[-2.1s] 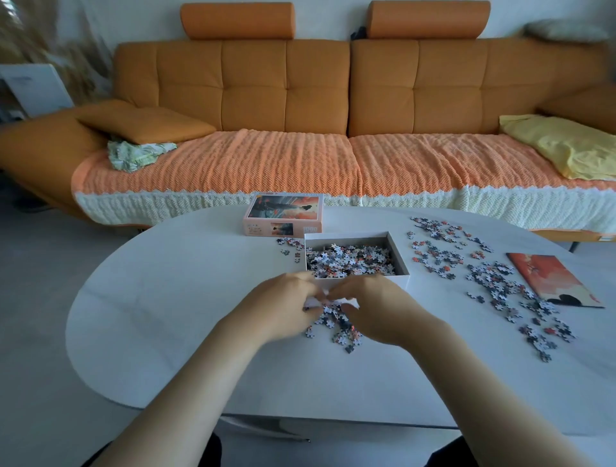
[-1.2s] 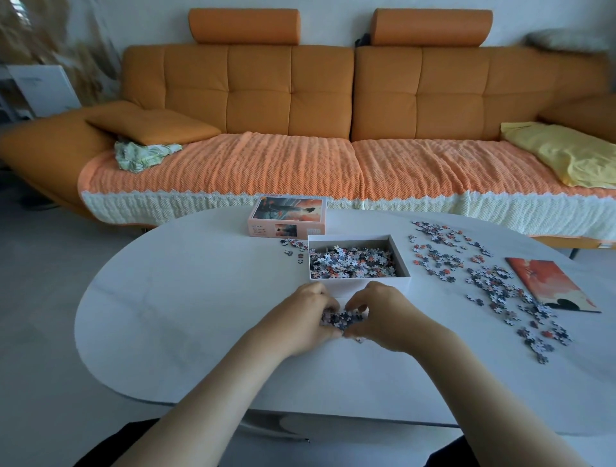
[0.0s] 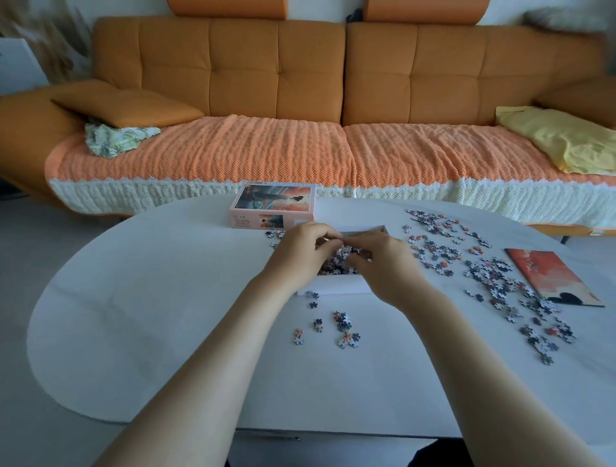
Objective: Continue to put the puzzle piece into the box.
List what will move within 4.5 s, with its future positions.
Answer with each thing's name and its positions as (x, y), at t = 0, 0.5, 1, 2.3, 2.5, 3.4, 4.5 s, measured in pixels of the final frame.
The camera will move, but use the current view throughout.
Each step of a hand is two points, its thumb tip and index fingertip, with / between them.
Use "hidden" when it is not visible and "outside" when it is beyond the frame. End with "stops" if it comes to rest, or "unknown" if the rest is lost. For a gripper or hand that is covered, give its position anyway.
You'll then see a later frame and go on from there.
small bunch of puzzle pieces: (339, 325) (339, 325) (339, 325) (321, 321) (321, 321) (317, 323) (323, 257)
left hand: (340, 240)/(343, 239) (330, 284)/(336, 269) (323, 275)/(332, 245) (316, 327)/(320, 294) (319, 328)/(328, 309) (314, 332)/(318, 324) (304, 253)/(323, 240)
right hand: (348, 256)/(336, 238) (335, 276)/(332, 256) (342, 273)/(333, 253) (330, 330)/(335, 318) (319, 337)/(340, 330) (323, 332)/(325, 331) (334, 264)/(323, 266)

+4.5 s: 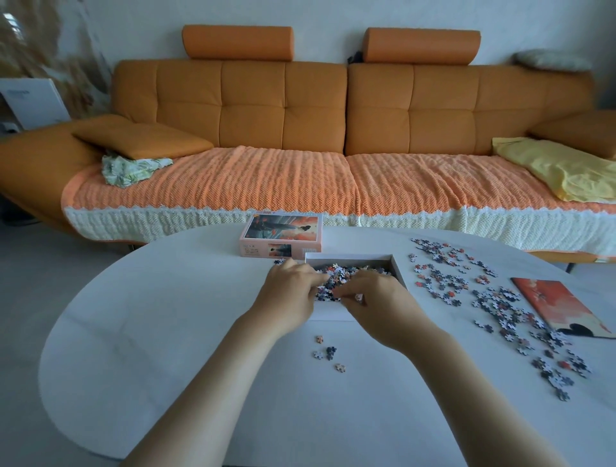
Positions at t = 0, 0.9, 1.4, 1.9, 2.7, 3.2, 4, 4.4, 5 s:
open white puzzle box: (352, 283) (352, 283) (352, 283) (352, 283) (352, 283) (370, 284) stops
few loose puzzle pieces: (328, 353) (326, 360) (333, 357) (334, 357) (334, 282) hidden hidden hidden hidden
small cluster of puzzle pieces: (279, 262) (279, 262) (279, 262) (279, 262) (279, 262) (279, 262) (277, 273) (263, 314) (312, 340)
left hand: (313, 283)/(331, 270) (321, 351)/(322, 350) (331, 362)/(331, 354) (331, 364)/(340, 359) (332, 283)/(335, 273) (314, 285)/(317, 267) (277, 274)/(294, 274) (256, 296)/(281, 303) (323, 354)/(330, 318)
right hand: (343, 294)/(332, 296) (343, 356)/(339, 356) (350, 355)/(332, 343) (354, 340)/(348, 343) (338, 300)/(332, 286) (352, 294)/(345, 272) (301, 274)/(296, 278) (305, 312)/(280, 317) (355, 325)/(324, 331)

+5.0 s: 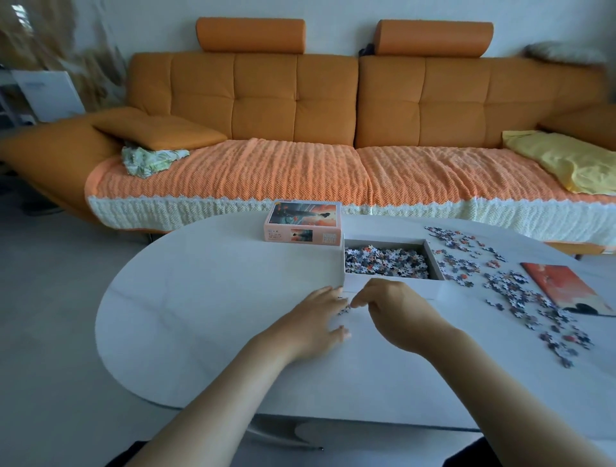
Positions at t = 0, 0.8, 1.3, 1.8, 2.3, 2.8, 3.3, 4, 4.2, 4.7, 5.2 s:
small cluster of puzzle pieces: (345, 308) (376, 323) (380, 322) (382, 323) (385, 313) (398, 257) (394, 258) hidden hidden hidden hidden
left hand: (348, 326)/(352, 296) (352, 322)/(365, 304) (335, 324)/(338, 302) (359, 342)/(360, 303) (367, 320)/(370, 316) (379, 263)/(386, 259) (364, 264)/(374, 262) (338, 318)/(343, 317) (344, 321)/(350, 315) (362, 322)/(365, 318) (362, 320)/(363, 310)
right hand: (378, 300)/(349, 306) (395, 298)/(370, 275) (392, 320)/(366, 304) (365, 343)/(370, 305) (375, 314)/(372, 314) (391, 262)/(386, 260) (398, 264)/(387, 259) (370, 324)/(368, 318) (362, 315)/(351, 313) (374, 307)/(361, 303) (366, 316)/(361, 308)

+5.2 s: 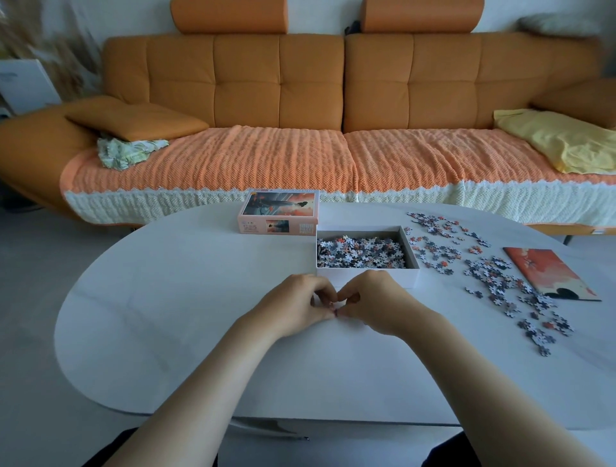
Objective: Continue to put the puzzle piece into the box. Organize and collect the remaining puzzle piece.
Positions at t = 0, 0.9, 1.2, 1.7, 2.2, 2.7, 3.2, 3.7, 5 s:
few loose puzzle pieces: (336, 306) (352, 248) hidden hidden hidden hidden hidden hidden hidden
large bunch of puzzle pieces: (514, 295) (514, 295) (514, 295) (514, 295) (497, 277) (475, 298) (478, 307) (470, 313) (386, 336)
left hand: (334, 314)/(335, 303) (343, 246)/(342, 241) (355, 258)/(349, 238) (431, 271)/(439, 251) (488, 268)/(490, 250) (478, 269)/(476, 269) (485, 266)/(493, 253) (471, 300)/(490, 281) (357, 303)/(363, 282)
right hand: (338, 310)/(334, 302) (368, 242)/(365, 254) (364, 249)/(357, 254) (448, 268)/(434, 256) (491, 303)/(470, 290) (497, 272)/(497, 253) (527, 295)/(502, 285) (494, 309)/(479, 281) (424, 290)/(411, 277)

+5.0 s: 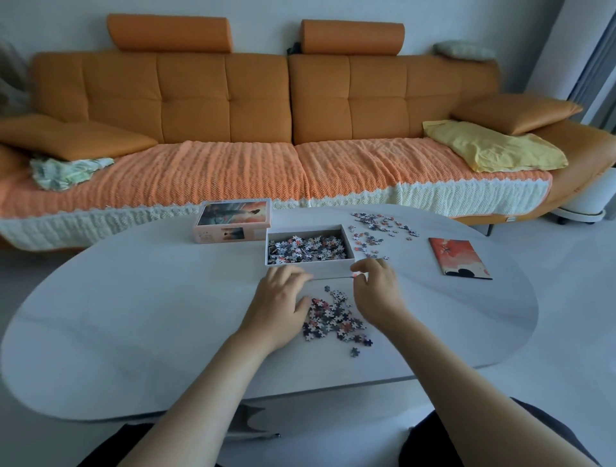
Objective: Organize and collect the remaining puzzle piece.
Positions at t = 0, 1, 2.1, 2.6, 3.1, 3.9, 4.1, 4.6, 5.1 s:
large bunch of puzzle pieces: (333, 318) (313, 311) (312, 292) (306, 250) (302, 245) hidden hidden hidden hidden
bunch of puzzle pieces: hidden hidden hidden (316, 303) (316, 303) (325, 302) (323, 301) (324, 301) (330, 300)
left hand: (306, 293)/(310, 274) (325, 321)/(322, 274) (306, 298)/(311, 289) (297, 252)/(300, 247) (289, 247)/(298, 241) (318, 290)/(320, 288) (318, 298)/(320, 284) (338, 317)/(328, 279) (346, 310)/(335, 286)
right hand: (362, 275)/(352, 266) (318, 300)/(311, 280) (315, 297)/(312, 288) (314, 252)/(310, 250) (316, 242)/(307, 236) (341, 285)/(313, 286) (338, 292)/(323, 282) (333, 309)/(326, 284) (336, 307)/(335, 300)

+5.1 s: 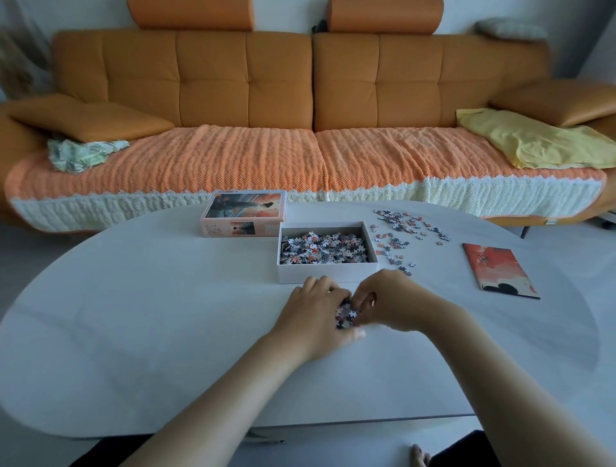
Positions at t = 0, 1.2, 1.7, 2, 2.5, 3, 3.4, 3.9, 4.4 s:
bunch of puzzle pieces: (346, 313) (318, 281) (324, 248) hidden hidden hidden hidden hidden hidden
bunch of puzzle pieces: hidden (318, 310) (318, 310) (318, 310) (314, 309) (314, 308) (314, 305) (313, 245) (312, 244)
left hand: (365, 327)/(353, 297) (310, 286)/(317, 282) (309, 249)/(316, 242) (306, 259)/(313, 257) (315, 311)/(321, 289) (313, 319)/(319, 300) (308, 315)/(306, 301) (305, 250)/(304, 239) (293, 239)/(306, 235)
right hand: (354, 322)/(353, 314) (333, 275)/(331, 286) (344, 245)/(335, 242) (343, 253)/(325, 258) (326, 304)/(311, 291) (312, 317)/(315, 302) (329, 310)/(320, 302) (336, 250)/(331, 245) (325, 239)/(317, 240)

